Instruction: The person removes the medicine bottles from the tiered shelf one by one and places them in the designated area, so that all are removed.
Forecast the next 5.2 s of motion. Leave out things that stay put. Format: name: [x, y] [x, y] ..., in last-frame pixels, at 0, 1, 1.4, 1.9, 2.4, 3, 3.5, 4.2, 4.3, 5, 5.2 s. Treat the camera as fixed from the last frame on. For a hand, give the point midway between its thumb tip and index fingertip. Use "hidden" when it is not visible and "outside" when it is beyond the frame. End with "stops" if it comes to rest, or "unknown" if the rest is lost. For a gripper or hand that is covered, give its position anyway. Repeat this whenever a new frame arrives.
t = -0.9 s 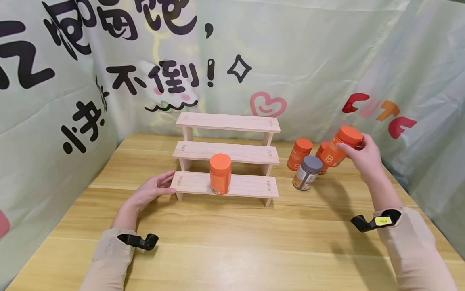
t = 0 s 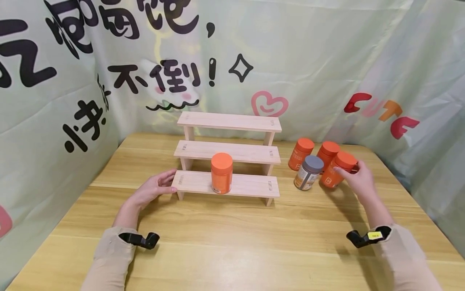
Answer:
right hand: [348, 164] [345, 168] [345, 168] [353, 164] [358, 146] [318, 134] [277, 141] [236, 157] [233, 159] [224, 168] [225, 169]

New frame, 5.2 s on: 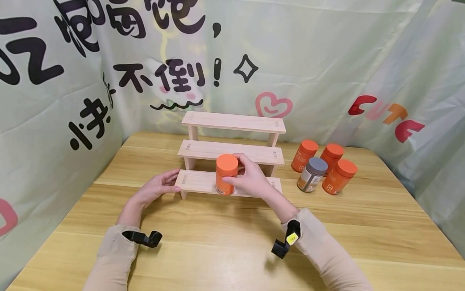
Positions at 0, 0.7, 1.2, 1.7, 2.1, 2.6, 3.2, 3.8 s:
orange medicine bottle: [227, 175] [247, 175] [271, 177] [299, 181] [319, 186] [334, 191] [337, 195] [336, 195]
right hand: [229, 169] [250, 169] [275, 171] [306, 175] [328, 181] [342, 187] [346, 189] [346, 189]

